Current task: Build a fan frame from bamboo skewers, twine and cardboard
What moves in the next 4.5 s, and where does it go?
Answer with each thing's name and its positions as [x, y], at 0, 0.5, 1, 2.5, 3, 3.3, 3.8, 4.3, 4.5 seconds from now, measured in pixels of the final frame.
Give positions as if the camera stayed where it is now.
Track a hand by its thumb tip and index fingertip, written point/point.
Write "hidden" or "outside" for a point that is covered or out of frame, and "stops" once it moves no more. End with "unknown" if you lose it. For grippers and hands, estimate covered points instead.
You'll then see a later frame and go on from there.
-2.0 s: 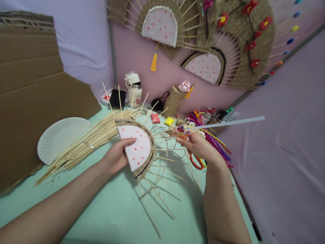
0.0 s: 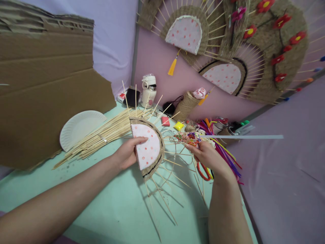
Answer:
polka-dot fan frame with skewers: [150, 146] [150, 147] [149, 146] [148, 145] [148, 146] [149, 147] [151, 155] [153, 158] [153, 160]
floral hot glue gun: [191, 139] [191, 139] [192, 139] [195, 136] [236, 180] [225, 194] [237, 212] stops
jute twine strand: [175, 155] [175, 155] [175, 154] [174, 155] [178, 163] [179, 165] [185, 178] [188, 179] [190, 179]
left hand: [148, 140]/[152, 137] [148, 140]/[152, 136] [148, 140]/[152, 137] [147, 139]/[151, 136] [145, 137]/[149, 131] [146, 138]/[151, 133] [149, 144]/[157, 144] [152, 148]/[160, 148] [153, 150]/[160, 150]
right hand: [184, 144]/[198, 158] [184, 144]/[198, 158] [184, 144]/[198, 158] [188, 142]/[195, 150] [233, 186]/[233, 184] [225, 201]/[226, 194] [183, 158]/[181, 146] [187, 148]/[187, 150] [190, 147]/[188, 150]

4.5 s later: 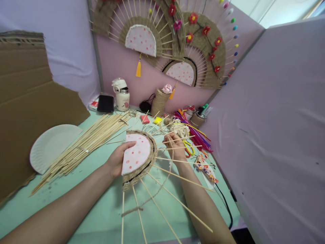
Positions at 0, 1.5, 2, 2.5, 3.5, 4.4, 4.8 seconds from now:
polka-dot fan frame with skewers: [139, 155] [133, 151] [133, 148] [135, 147] [136, 148] stops
jute twine strand: [172, 160] [166, 154] [165, 153] [165, 152] [163, 152] [165, 154] [165, 154]
left hand: [137, 146]/[144, 145] [129, 138]/[138, 136] [126, 136]/[135, 134] [128, 136]/[135, 132] [133, 138]/[137, 136] stops
right hand: [167, 135]/[167, 138] [166, 140]/[168, 138] [171, 137]/[171, 137] [175, 136]/[176, 136] [160, 137]/[162, 139] [162, 135]/[164, 137] [162, 137]/[165, 137]

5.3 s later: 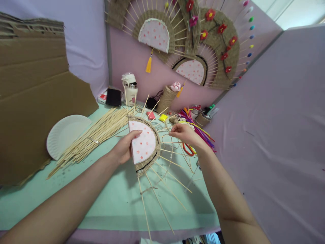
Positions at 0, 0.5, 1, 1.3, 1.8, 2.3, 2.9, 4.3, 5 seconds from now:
polka-dot fan frame with skewers: [145, 144] [145, 144] [141, 138] [142, 140] [147, 146] [144, 147] [150, 144] [147, 138] [146, 138]
floral hot glue gun: [211, 168] [211, 168] [211, 168] [211, 168] [211, 168] [211, 168] [211, 168] [208, 163] [225, 155]
jute twine strand: [172, 150] [171, 151] [169, 146] [169, 151] [172, 158] [170, 160] [174, 157] [170, 148] [171, 144]
left hand: [142, 133]/[147, 132] [142, 133]/[146, 132] [130, 123]/[140, 123] [131, 124]/[141, 124] [142, 134]/[146, 134] [136, 131]/[134, 124] [152, 144]/[155, 135] [145, 137]/[153, 128] [146, 138]/[153, 126]
right hand: [169, 134]/[172, 134] [170, 131]/[171, 134] [198, 124]/[193, 127] [159, 147]/[158, 143] [154, 153]/[153, 139] [155, 154]/[155, 139] [161, 153]/[160, 136] [204, 166]/[206, 162] [220, 156]/[215, 158]

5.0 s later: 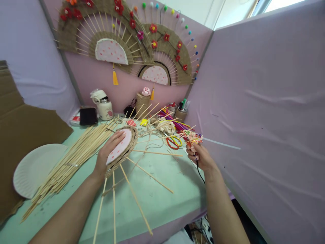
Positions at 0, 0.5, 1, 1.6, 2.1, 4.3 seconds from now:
floral hot glue gun: [193, 141] [169, 132] [168, 131] [166, 130] [164, 129] [162, 130]
jute twine strand: [147, 146] [150, 149] [148, 146] [152, 147] stops
left hand: [121, 147]/[127, 135] [122, 150]/[128, 137] [121, 150]/[124, 136] [126, 154]/[129, 138] stops
right hand: [192, 143]/[191, 146] [164, 138]/[170, 145] [165, 137]/[166, 134] [160, 138]/[160, 136] [160, 139]/[160, 138] [159, 138]/[160, 140]

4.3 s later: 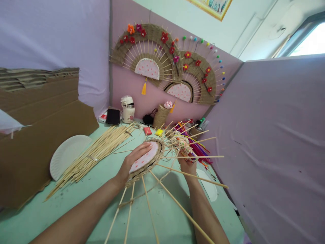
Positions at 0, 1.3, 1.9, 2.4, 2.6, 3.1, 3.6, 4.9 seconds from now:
polka-dot fan frame with skewers: [145, 157] [147, 159] [148, 160] stops
floral hot glue gun: [183, 144] [208, 178] [212, 182] stops
jute twine strand: [172, 161] [179, 165] [182, 169] [185, 169] stops
left hand: [146, 160]/[152, 147] [147, 161]/[152, 148] [148, 165]/[154, 150] stops
right hand: [177, 152]/[176, 153] [210, 184]/[210, 179] [167, 156]/[166, 159] [175, 142]/[176, 146] [175, 140]/[177, 144] [177, 139]/[179, 143] [179, 135]/[181, 141] [178, 138]/[180, 139]

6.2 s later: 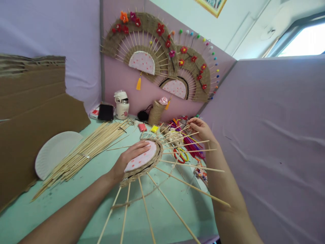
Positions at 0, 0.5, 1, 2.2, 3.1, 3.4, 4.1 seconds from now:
polka-dot fan frame with skewers: [143, 157] [143, 158] [144, 159] [143, 156] [144, 156] [144, 157] [148, 162]
jute twine strand: [177, 161] [177, 164] [179, 165] [167, 166] [167, 166] [167, 166] [172, 170]
left hand: [143, 161]/[150, 148] [143, 163]/[150, 148] [142, 160]/[150, 150] [139, 154]/[147, 147] [141, 155]/[148, 147] [141, 155]/[148, 146] [146, 161]/[153, 152]
right hand: [190, 124]/[190, 122] [177, 131]/[180, 130] [165, 137]/[167, 137] [168, 138]/[168, 137] [166, 138]/[168, 137] [166, 138]/[168, 137] [162, 139]/[162, 139]

